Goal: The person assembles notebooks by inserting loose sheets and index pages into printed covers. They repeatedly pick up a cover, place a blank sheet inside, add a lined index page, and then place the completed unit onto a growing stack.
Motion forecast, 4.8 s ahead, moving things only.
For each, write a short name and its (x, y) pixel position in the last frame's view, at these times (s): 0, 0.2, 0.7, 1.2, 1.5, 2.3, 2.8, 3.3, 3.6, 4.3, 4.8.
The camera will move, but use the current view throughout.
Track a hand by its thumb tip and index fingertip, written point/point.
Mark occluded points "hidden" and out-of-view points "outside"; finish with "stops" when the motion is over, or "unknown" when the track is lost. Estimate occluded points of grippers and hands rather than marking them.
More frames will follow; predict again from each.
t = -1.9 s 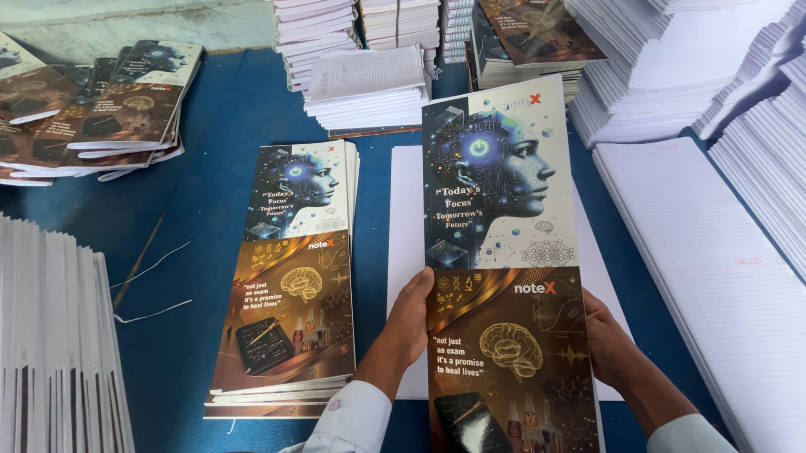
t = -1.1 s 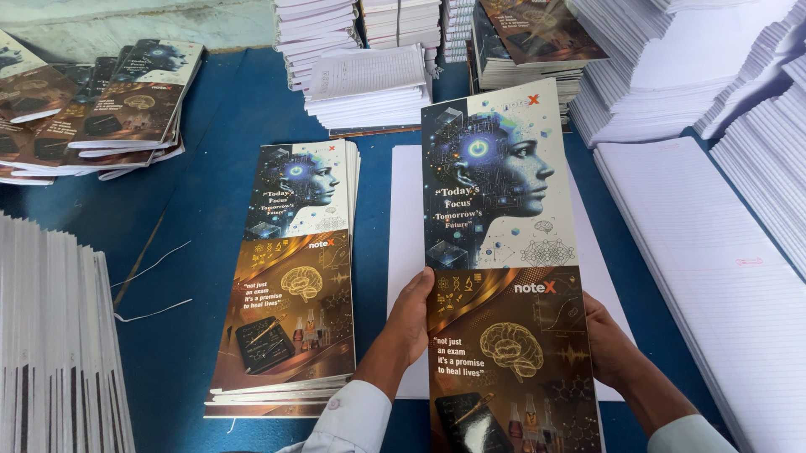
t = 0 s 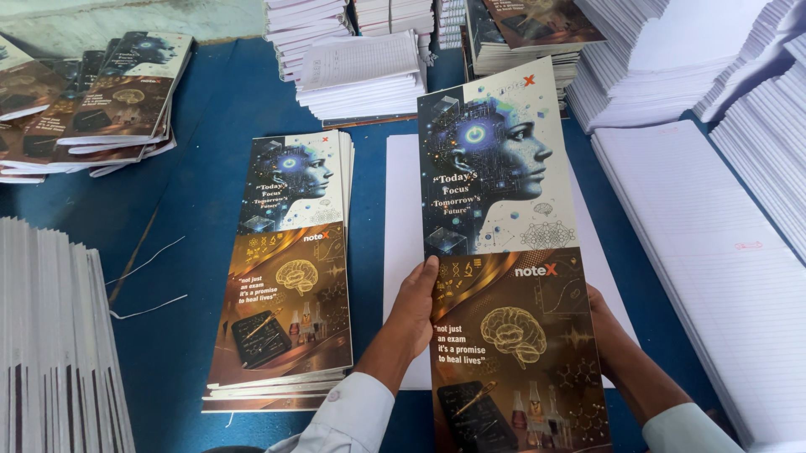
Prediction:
assembled noteX notebook: (504, 253) (502, 252) (502, 251) (508, 260) (519, 261) (414, 193) (30, 233) outside outside outside outside
left hand: (433, 257)/(450, 264) (439, 260)/(453, 264) (451, 267)/(453, 266) (459, 268)/(461, 266) (467, 265)/(471, 262) (287, 181)/(309, 176) outside outside outside outside outside
right hand: (547, 306)/(542, 302) (550, 302)/(542, 299) (586, 260)/(558, 284) (566, 272)/(567, 253) (568, 272)/(566, 255) (462, 205)/(457, 174) outside outside outside outside outside

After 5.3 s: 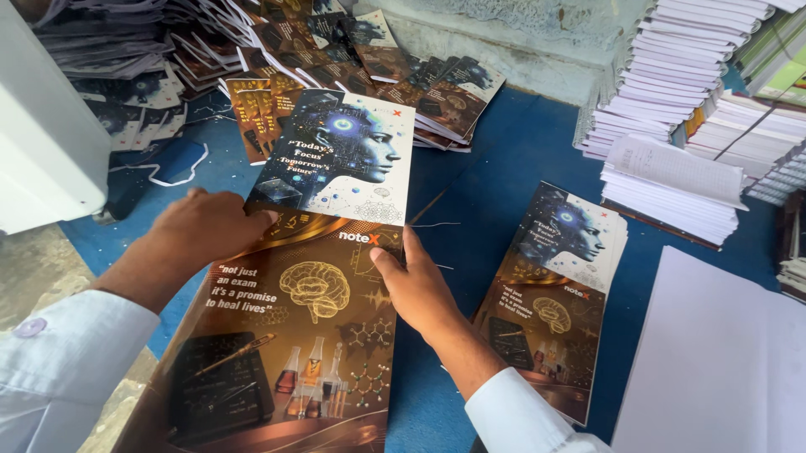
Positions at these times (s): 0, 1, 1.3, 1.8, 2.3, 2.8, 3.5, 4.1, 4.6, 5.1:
assembled noteX notebook: (317, 235) (313, 240) (316, 227) (310, 215) (310, 215) hidden hidden hidden hidden hidden
large white index sheet: (730, 365) (730, 365) (730, 365) (730, 365) (730, 365) (730, 365) (730, 365) (743, 402) (758, 407) (759, 407)
left hand: (272, 215)/(235, 226) (265, 228)/(255, 240) (287, 213)/(257, 169) (575, 203)/(549, 138) (742, 302)/(714, 248) (729, 377)/(699, 347) (646, 406)/(628, 395) (669, 408)/(661, 414) (734, 434)/(701, 427) (733, 437)/(694, 421)
right hand: (374, 251)/(390, 223) (400, 252)/(405, 242) (474, 246)/(468, 243) (652, 268)/(626, 263) outside/(779, 360) outside/(804, 438) outside outside outside outside

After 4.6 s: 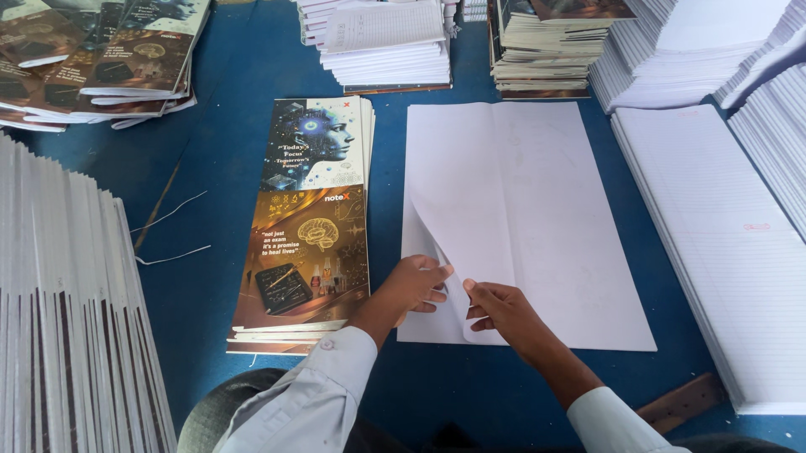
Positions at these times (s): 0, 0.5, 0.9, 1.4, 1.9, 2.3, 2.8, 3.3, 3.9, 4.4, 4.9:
left hand: (450, 266)/(441, 270) (450, 270)/(436, 268) (447, 272)/(436, 268) (432, 264)/(424, 250) (457, 289)/(440, 267) (455, 290)/(441, 268) (455, 294)/(441, 268) (455, 293)/(440, 270) (455, 283)/(435, 276) (453, 278)/(428, 275) (463, 284)/(438, 276)
right hand: (468, 281)/(461, 308) (468, 281)/(467, 310) (467, 290)/(460, 302) (467, 289)/(465, 300) (470, 283)/(464, 305) (469, 283)/(462, 306) (465, 289)/(459, 305) (465, 291)/(458, 307) (463, 304)/(464, 315) (452, 309)/(472, 322) (452, 302)/(461, 317)

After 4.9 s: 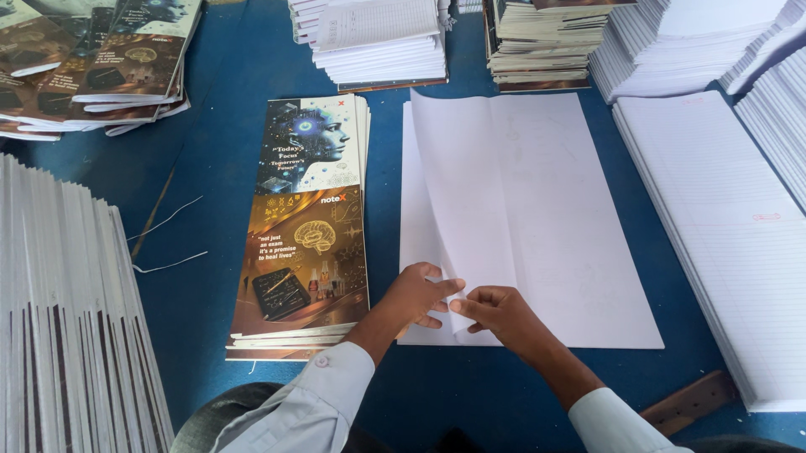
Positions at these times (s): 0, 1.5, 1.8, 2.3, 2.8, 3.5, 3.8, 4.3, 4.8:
large white index sheet: (509, 211) (511, 210) (513, 207) (518, 206) (510, 211) (509, 231) stops
folded bundle of lined pages: (727, 224) (727, 224) (727, 224) (727, 224) (737, 207) (724, 223) (715, 226) (703, 235) (717, 217)
left hand: (462, 283)/(437, 275) (444, 259)/(401, 246) (440, 225)/(410, 234) (437, 242)/(422, 215) (417, 238)/(406, 210) (409, 252)/(398, 220) (404, 256)/(398, 235) (410, 252)/(398, 237) (404, 225)/(405, 211)
right hand: (452, 301)/(462, 316) (479, 282)/(470, 297) (473, 282)/(467, 297) (545, 248)/(547, 239) (699, 265)/(716, 250) (667, 256)/(687, 257) (712, 253)/(790, 270) (729, 255)/(782, 276) (776, 220)/(780, 199)

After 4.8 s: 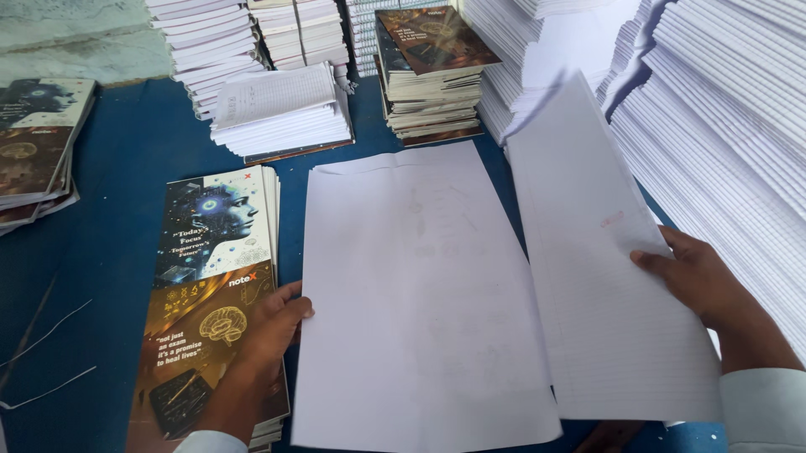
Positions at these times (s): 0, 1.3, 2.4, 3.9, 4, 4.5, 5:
large white index sheet: (416, 292) (387, 306) (385, 302) (404, 283) (416, 283) (426, 291) (439, 291)
folded bundle of lined pages: (594, 258) (439, 286) (439, 287) (464, 285) (470, 285) (477, 290) (447, 292)
left hand: (311, 308)/(315, 289) (318, 317)/(319, 305) (318, 314)/(309, 298) (433, 302)/(435, 308) (445, 303)/(446, 311) (465, 322)/(461, 323) (478, 330)/(465, 329)
right hand: (638, 257)/(640, 236) (477, 297)/(485, 283) (476, 299)/(487, 287) (476, 307)/(485, 295) (478, 308)/(487, 296) (488, 289)/(489, 307) (475, 303)/(478, 317)

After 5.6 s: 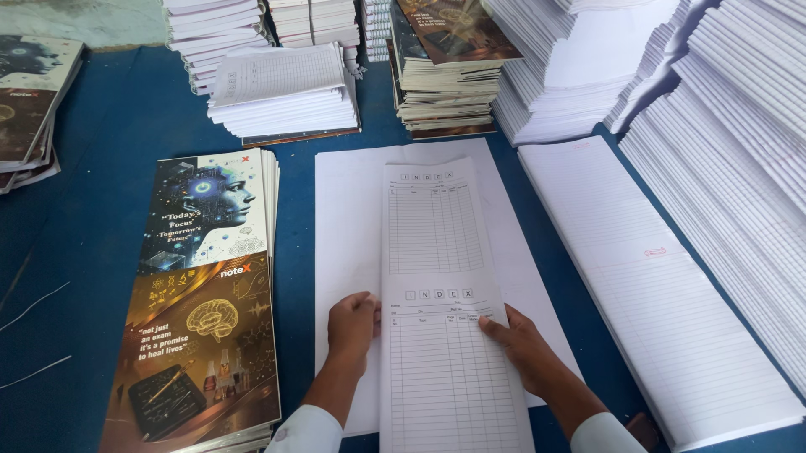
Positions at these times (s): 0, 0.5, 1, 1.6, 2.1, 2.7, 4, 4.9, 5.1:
large white index sheet: (443, 296) (431, 294) (435, 297) (438, 314) (439, 311) (447, 304) (452, 309) (462, 306) (463, 306)
folded bundle of lined pages: (448, 298) (436, 296) (439, 299) (442, 317) (443, 313) (450, 307) (454, 311) (465, 309) (466, 309)
printed noteX cover: (201, 273) (201, 273) (201, 273) (201, 273) (201, 273) (201, 273) (210, 276) (323, 280) (352, 293)
left hand: (370, 297)/(372, 293) (386, 291)/(393, 288) (399, 301)/(397, 288) (402, 318)/(403, 310) (402, 320)/(404, 320) (411, 355)/(408, 353) (293, 335)/(250, 320) (363, 306)/(357, 314) (410, 346)/(394, 342)
right hand: (476, 316)/(482, 315) (474, 317)/(471, 311) (477, 309)/(482, 315) (470, 311)/(478, 322) (466, 322)/(476, 313) (475, 317)/(485, 314) (482, 319)/(487, 306) (494, 317)/(496, 303) (492, 315)/(497, 302)

